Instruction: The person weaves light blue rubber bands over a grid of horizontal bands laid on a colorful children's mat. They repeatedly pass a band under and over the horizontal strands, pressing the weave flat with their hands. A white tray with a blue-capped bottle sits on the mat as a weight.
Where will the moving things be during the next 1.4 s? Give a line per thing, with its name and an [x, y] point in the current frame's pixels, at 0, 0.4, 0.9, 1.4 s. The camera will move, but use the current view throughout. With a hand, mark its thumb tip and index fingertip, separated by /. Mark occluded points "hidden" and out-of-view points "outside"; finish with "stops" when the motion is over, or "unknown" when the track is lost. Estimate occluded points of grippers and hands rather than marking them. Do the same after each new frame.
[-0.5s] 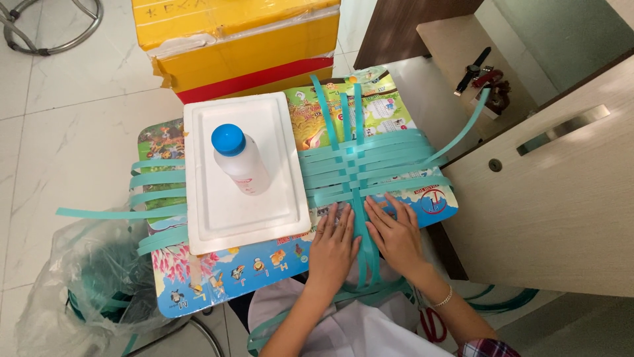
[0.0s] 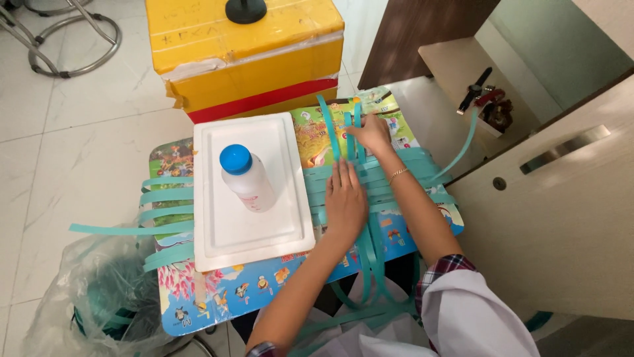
pair of light blue weaving bands: [365, 203] [363, 199] [354, 162] [351, 159]
left hand: [360, 183]/[348, 160] [338, 128]/[321, 109] [388, 191]/[365, 164] [379, 189]/[360, 162]
right hand: [347, 127]/[364, 136] [344, 125]/[350, 121] [329, 112]/[336, 105] [324, 101]/[329, 95]

